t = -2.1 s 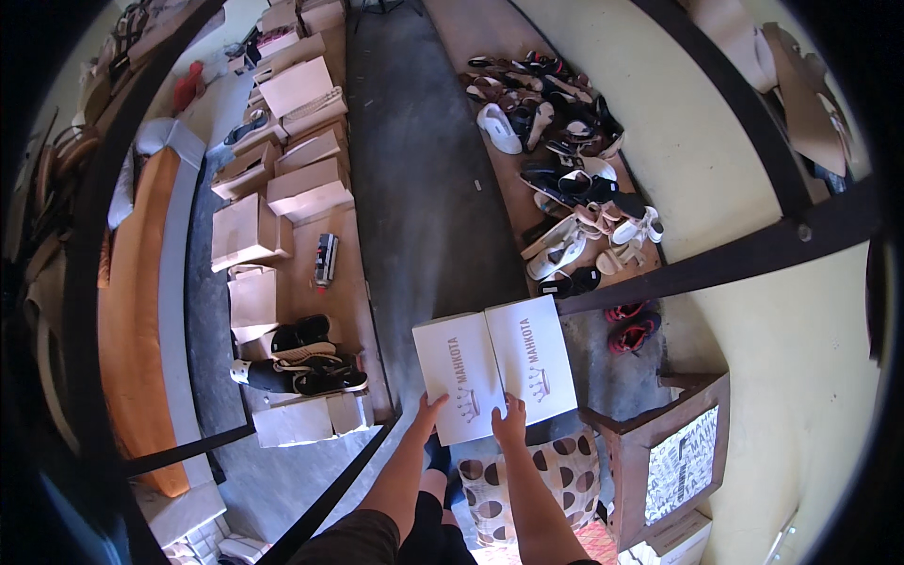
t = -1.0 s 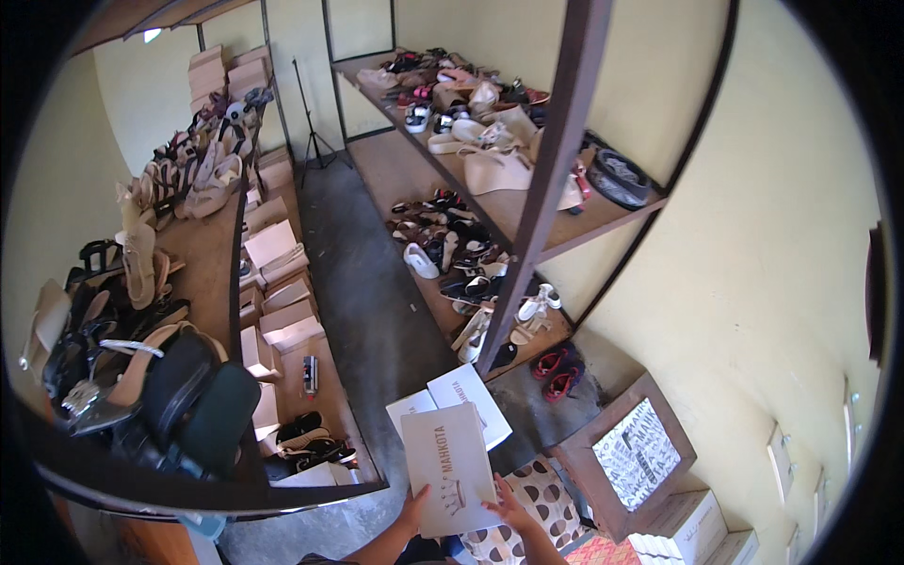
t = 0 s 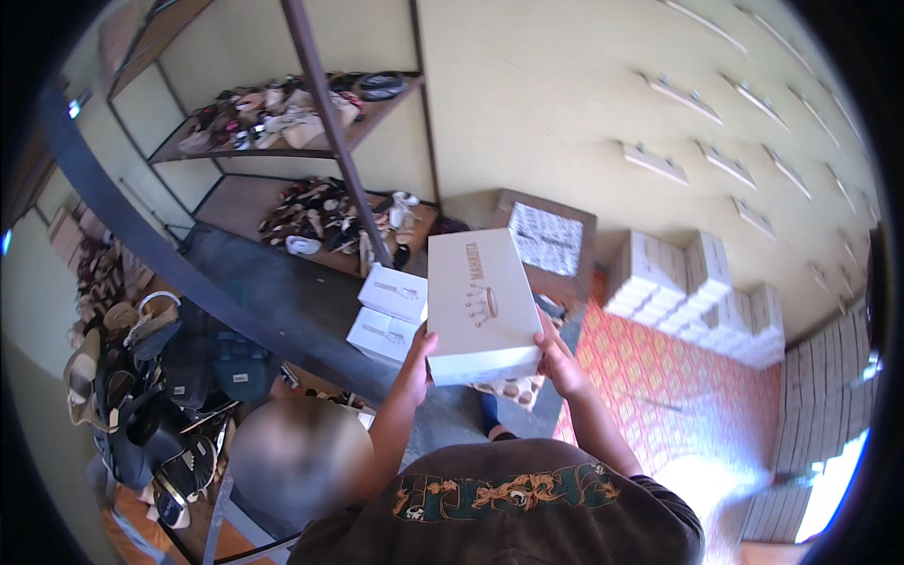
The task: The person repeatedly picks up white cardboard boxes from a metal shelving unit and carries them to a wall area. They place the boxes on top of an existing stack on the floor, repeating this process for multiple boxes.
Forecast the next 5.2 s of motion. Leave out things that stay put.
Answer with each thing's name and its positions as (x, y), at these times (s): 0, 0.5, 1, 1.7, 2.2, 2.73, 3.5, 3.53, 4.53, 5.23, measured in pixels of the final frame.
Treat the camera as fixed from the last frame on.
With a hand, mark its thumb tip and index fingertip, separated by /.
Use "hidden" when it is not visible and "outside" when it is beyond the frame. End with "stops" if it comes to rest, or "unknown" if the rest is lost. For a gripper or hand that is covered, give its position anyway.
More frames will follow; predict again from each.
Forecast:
white MAHKOTA shoe box: (479, 298) (629, 368) (753, 446) (801, 397) (814, 403) (831, 369) (836, 341) (836, 341) (782, 337) (781, 333)
left hand: (432, 333)/(438, 321) (584, 381)/(578, 366) (725, 448)/(716, 427) (787, 390)/(775, 385) (805, 394)/(794, 391) (819, 373)/(812, 368) (830, 354)/(824, 341) (830, 355)/(824, 342) (772, 359)/(769, 361) (793, 353)/(792, 352)
right hand: (538, 335)/(536, 312) (667, 421)/(660, 396) (746, 496)/(746, 480) (791, 437)/(788, 434) (806, 435)/(801, 435) (829, 398)/(826, 397) (836, 364)/(831, 365) (836, 364)/(832, 363) (788, 353)/(785, 347) (802, 352)/(801, 348)

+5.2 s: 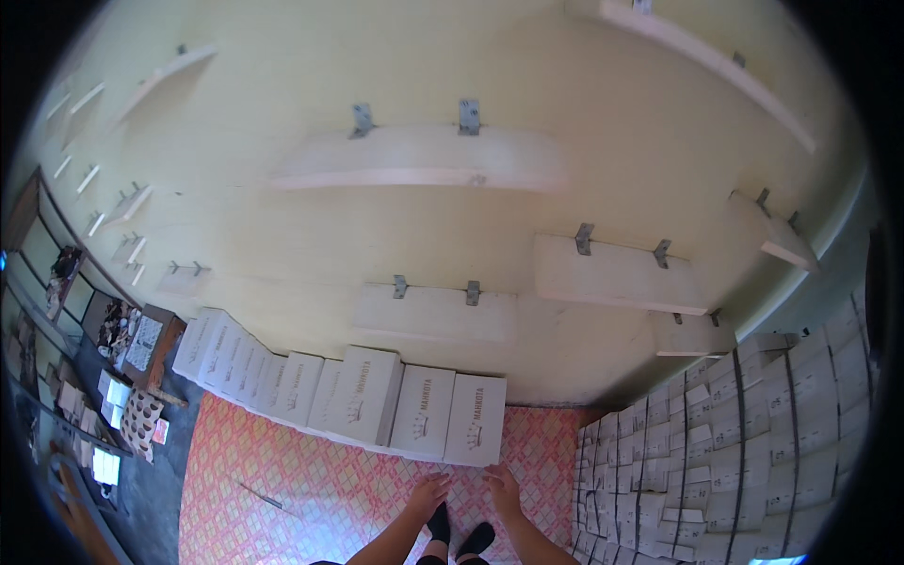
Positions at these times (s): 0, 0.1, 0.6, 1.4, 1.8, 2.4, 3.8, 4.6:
left hand: (437, 481)/(441, 476) (436, 493)/(440, 486) (335, 539)/(340, 521) (155, 544)/(152, 531) (109, 490)/(108, 483) (78, 468)/(79, 464) (99, 416)/(101, 415) (119, 404)/(121, 405)
right hand: (489, 478)/(491, 466) (492, 486)/(492, 475) (397, 506)/(393, 494) (160, 479)/(158, 473) (113, 423)/(111, 421) (79, 413)/(79, 412) (99, 372)/(101, 370) (121, 390)/(127, 385)

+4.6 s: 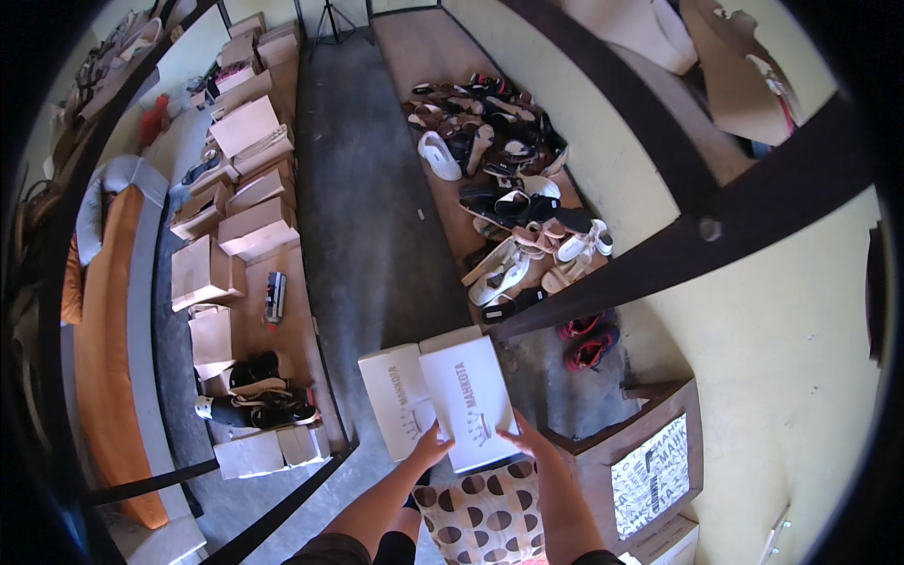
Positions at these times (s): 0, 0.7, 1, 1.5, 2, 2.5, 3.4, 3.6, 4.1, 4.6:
white MAHKOTA shoe box: (470, 401) (539, 539) outside hidden hidden hidden hidden hidden hidden hidden
left hand: (456, 441)/(442, 417) (480, 564)/(464, 515) outside unknown
right hand: (495, 433)/(504, 408) (553, 564)/(566, 528) outside unknown

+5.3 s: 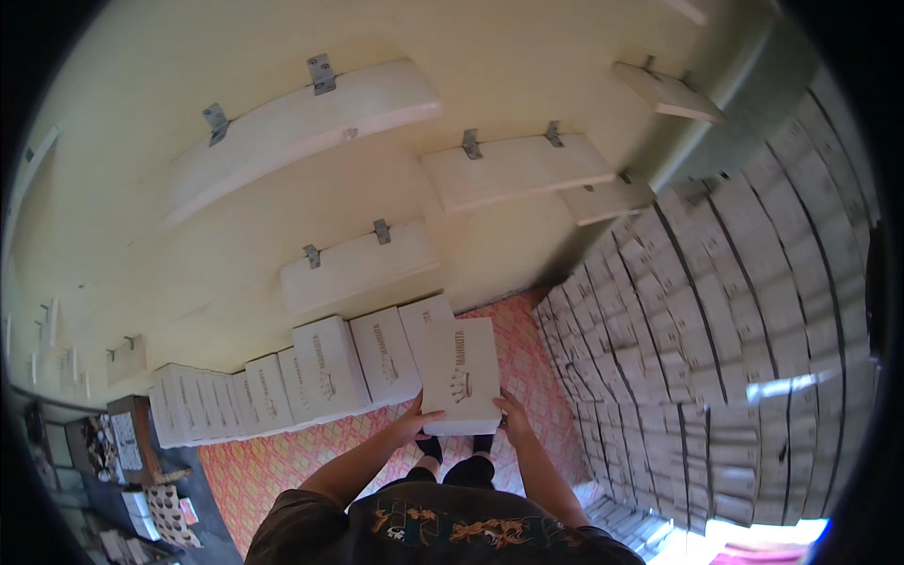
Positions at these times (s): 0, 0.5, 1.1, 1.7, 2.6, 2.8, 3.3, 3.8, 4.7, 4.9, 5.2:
white MAHKOTA shoe box: (460, 371) (438, 344) (433, 342) stops
left hand: (443, 414)/(429, 389) (433, 386)/(421, 374) (435, 388)/(411, 377) (366, 477)/(343, 480) outside/(207, 564) outside/(176, 560) outside outside (141, 552)/(144, 549) (149, 545)/(152, 544) (166, 536)/(170, 538)
right hand: (497, 401)/(499, 389) (476, 363)/(475, 353) (468, 372)/(476, 355) (375, 419)/(364, 402) (178, 524)/(177, 524) (150, 519)/(151, 521) (138, 559)/(139, 560) (120, 541)/(120, 539) (120, 523)/(122, 520) (137, 515)/(137, 512) (148, 517)/(147, 511)

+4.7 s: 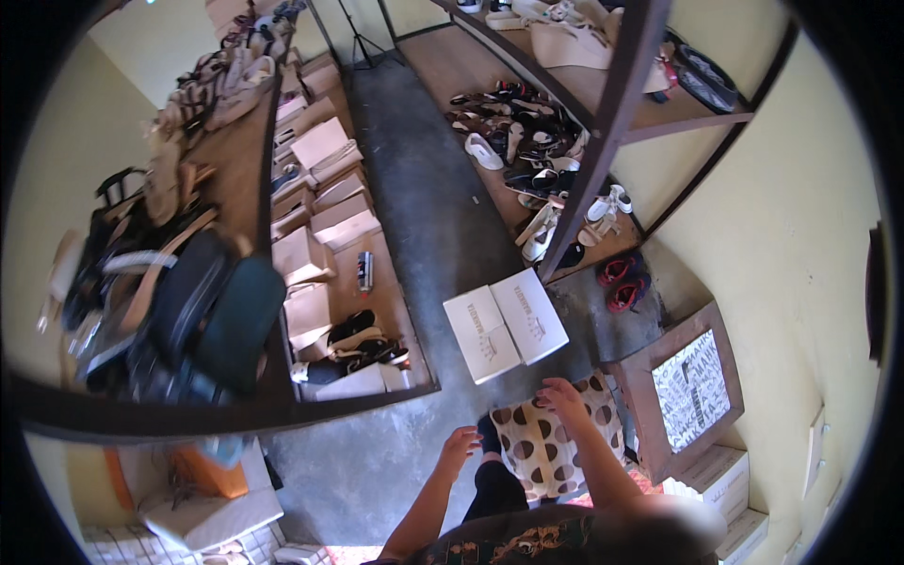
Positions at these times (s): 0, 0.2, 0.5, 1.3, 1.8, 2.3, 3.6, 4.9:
white MAHKOTA shoe box with creased lid: (482, 333) (482, 333) (482, 333) (472, 335) (485, 354) (607, 485) hidden hidden
left hand: (473, 435)/(477, 430) (464, 393)/(463, 388) (474, 381)/(463, 375) (470, 368)/(454, 369) (462, 391)/(448, 383) (531, 473)/(544, 445) outside unknown
right hand: (547, 394)/(544, 383) (526, 358)/(527, 351) (510, 353)/(517, 344) (499, 369)/(509, 355) (508, 413)/(528, 389) (547, 546)/(595, 517) outside unknown

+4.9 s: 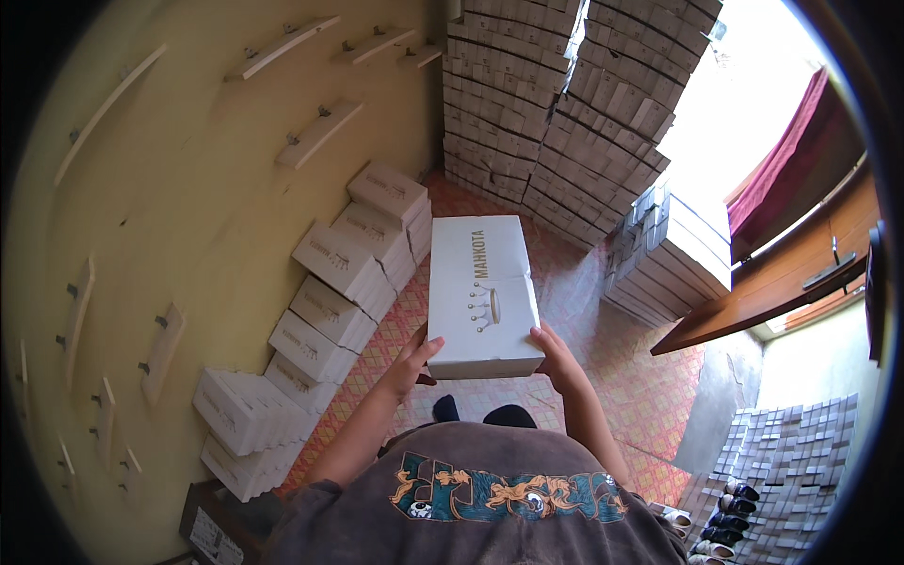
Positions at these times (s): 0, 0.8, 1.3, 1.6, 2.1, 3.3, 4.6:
white MAHKOTA shoe box with creased lid: (482, 290) (465, 179) (414, 179) (394, 183) (396, 197) (381, 170) hidden
left hand: (442, 342)/(439, 320) (476, 211)/(457, 217) (426, 199)/(409, 204) (407, 201)/(385, 208) (407, 210)/(389, 229) (407, 193)/(394, 210) (506, 489)/(486, 497)
right hand: (536, 327)/(524, 317) (516, 180)/(503, 181) (444, 174)/(447, 175) (419, 180)/(417, 179) (416, 187)/(413, 187) (420, 171)/(414, 168) (448, 470)/(434, 492)

